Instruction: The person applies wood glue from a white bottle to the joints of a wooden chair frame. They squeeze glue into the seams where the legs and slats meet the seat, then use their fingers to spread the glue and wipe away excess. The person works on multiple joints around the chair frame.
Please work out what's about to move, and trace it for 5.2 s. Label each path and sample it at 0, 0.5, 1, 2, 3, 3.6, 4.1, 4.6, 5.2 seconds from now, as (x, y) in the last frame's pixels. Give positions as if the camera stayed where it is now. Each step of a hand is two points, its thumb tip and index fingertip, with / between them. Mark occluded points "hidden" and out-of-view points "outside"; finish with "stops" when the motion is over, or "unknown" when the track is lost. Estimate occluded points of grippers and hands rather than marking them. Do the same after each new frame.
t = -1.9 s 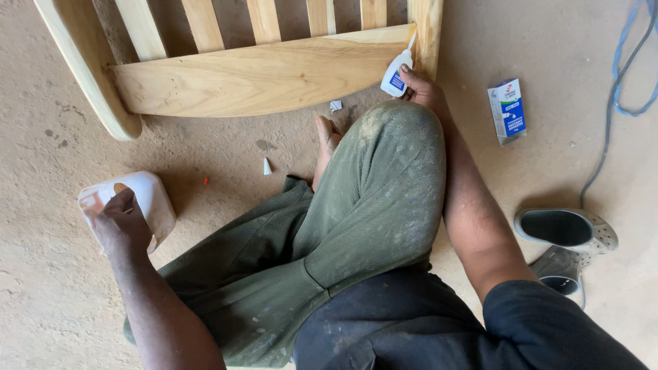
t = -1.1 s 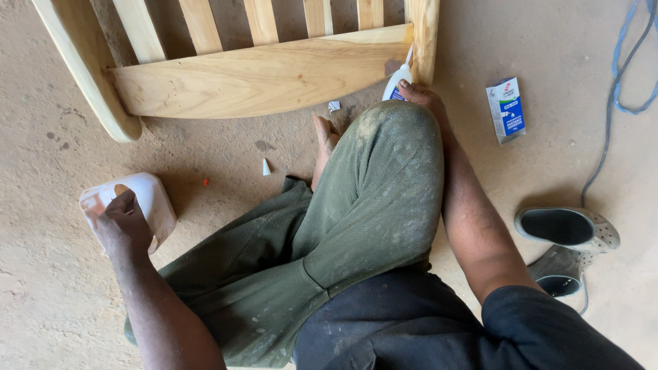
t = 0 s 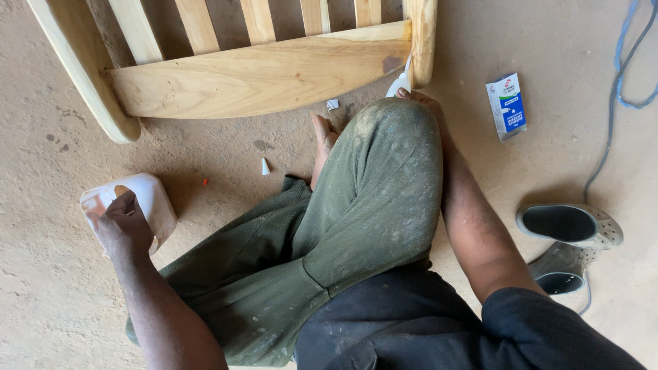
white glue bottle with blue label: (400, 87) (400, 95) (421, 89) hidden hidden hidden hidden hidden hidden
left hand: (135, 201)/(133, 195) (134, 204)/(132, 195) (138, 197)/(145, 191) (132, 140)/(125, 138) (388, 54)/(383, 49) (402, 96)/(375, 57) (414, 112)/(391, 40) (430, 101)/(399, 29) (435, 108)/(402, 40)
right hand: (397, 92)/(388, 97) (389, 111)/(381, 114) (412, 108)/(405, 105) (530, 51)/(524, 51) unknown

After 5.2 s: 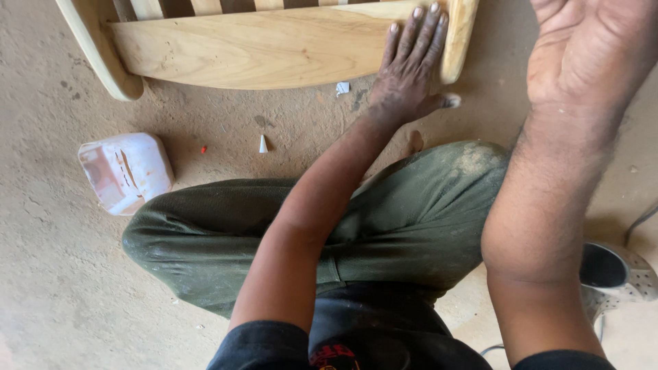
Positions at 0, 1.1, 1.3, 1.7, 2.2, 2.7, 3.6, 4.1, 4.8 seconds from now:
left hand: (464, 106)/(441, 18) (467, 104)/(445, 26) (469, 95)/(447, 18) (446, 101)/(428, 31) (455, 87)/(430, 12) (441, 116)/(434, 50) (474, 65)/outside (472, 64)/outside (468, 78)/(449, 7)

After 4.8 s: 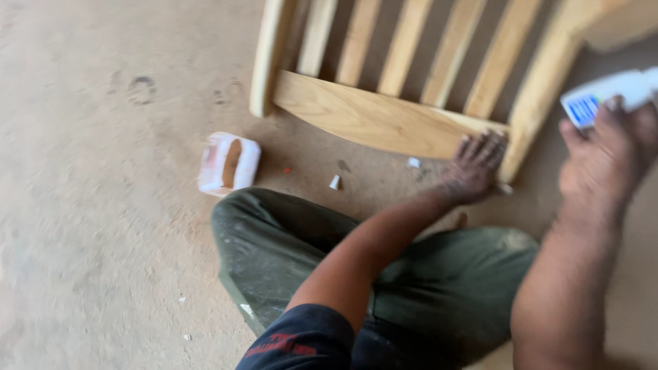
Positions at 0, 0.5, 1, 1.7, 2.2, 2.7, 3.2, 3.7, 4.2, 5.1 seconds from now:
white glue bottle with blue label: (605, 99) (582, 105) (562, 109) (463, 120) (458, 140) (461, 139) (461, 140) (462, 139) (462, 141) (461, 145)
left hand: (511, 192)/(506, 138) (498, 189)/(499, 137) (509, 182)/(501, 123) (369, 197)/(374, 169) (349, 181)/(348, 156) stops
right hand: (607, 103)/(622, 86) (602, 98)/(598, 96) (580, 102)/(577, 102) (465, 116)/(463, 116) (468, 134)/(462, 138) (473, 132)/(466, 139) (474, 135)/(468, 140) (476, 133)/(469, 138) (476, 136)/(468, 140) (473, 140)/(467, 144)

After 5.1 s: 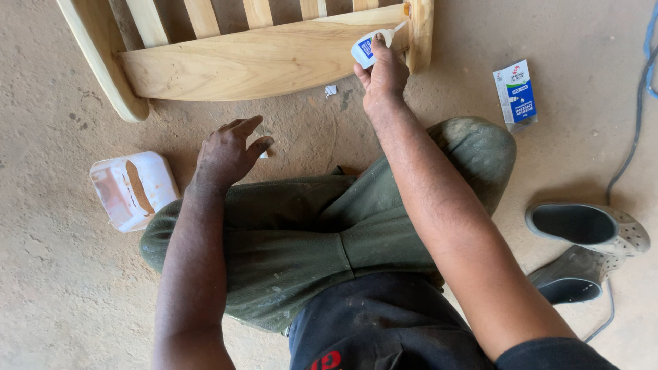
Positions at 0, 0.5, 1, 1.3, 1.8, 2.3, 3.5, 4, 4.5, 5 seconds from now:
white glue bottle with blue label: (371, 48) (371, 51) (370, 52) (371, 53) (370, 56) (370, 59) (370, 62) (369, 62) (363, 65) (282, 99)
left hand: (271, 141)/(259, 118) (271, 141)/(259, 118) (271, 140)/(259, 118) (271, 140)/(259, 118) (270, 140)/(258, 117) (270, 140)/(258, 117) (271, 141)/(258, 118) (270, 141)/(257, 118) (270, 142)/(258, 120) (286, 128)/(268, 93)
right hand: (379, 37)/(377, 44) (380, 39)/(377, 46) (379, 41)/(376, 47) (379, 42)/(376, 48) (379, 43)/(376, 50) (377, 48)/(373, 55) (378, 51)/(376, 58) (378, 52)/(375, 59) (363, 59)/(362, 62) (288, 112)/(285, 89)

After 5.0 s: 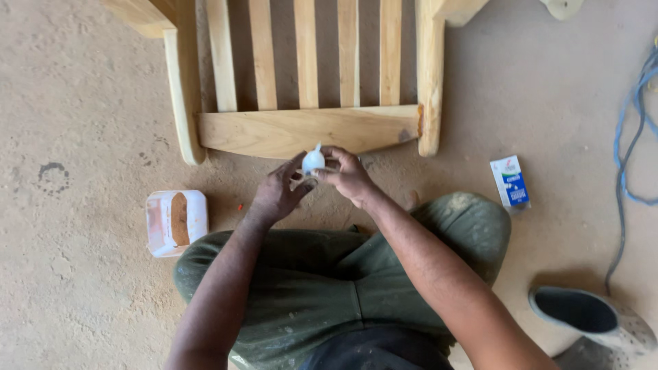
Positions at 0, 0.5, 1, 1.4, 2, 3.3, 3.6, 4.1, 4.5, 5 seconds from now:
white glue bottle with blue label: (314, 162) (319, 164) (308, 153) (306, 152) (303, 155) (300, 158) (300, 158) (302, 157) (309, 156) (320, 160)
left hand: (314, 185)/(303, 157) (324, 179)/(315, 160) (318, 165)/(304, 150) (316, 166)/(303, 151) (316, 168)/(301, 153) (312, 168)/(299, 158) (311, 169)/(296, 158) (315, 169)/(298, 150) (319, 169)/(305, 150) (326, 173)/(315, 151)
right hand: (317, 173)/(317, 155) (321, 175)/(315, 156) (335, 148)/(338, 121) (338, 150)/(342, 94) (332, 141)/(355, 74) (332, 138)/(356, 75) (334, 137)/(356, 78) (339, 138)/(360, 79) (344, 135)/(364, 77) (353, 137)/(368, 78)

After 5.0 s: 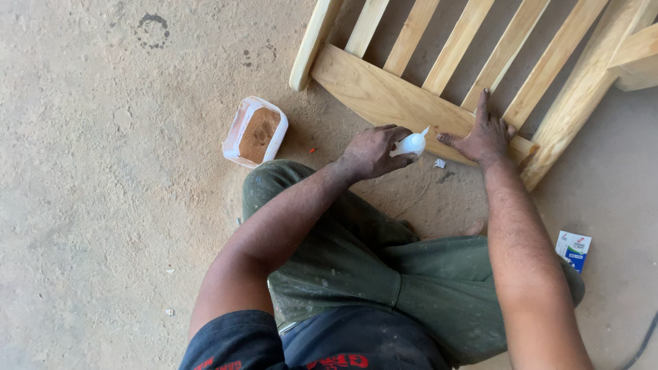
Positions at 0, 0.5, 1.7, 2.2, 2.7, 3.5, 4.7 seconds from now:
white glue bottle with blue label: (411, 146) (399, 149) (359, 86) (341, 81) (337, 80) (334, 82) (330, 93)
left hand: (412, 162)/(409, 135) (399, 164)/(398, 141) (370, 86)/(362, 99) (346, 72)/(346, 91) (337, 72)/(340, 88) (334, 75)/(336, 95) (332, 85)/(328, 102)
right hand: (439, 139)/(487, 90) (426, 139)/(470, 116) (466, 162)/(467, 145) (451, 189)/(460, 162) (447, 191)/(451, 163) stops

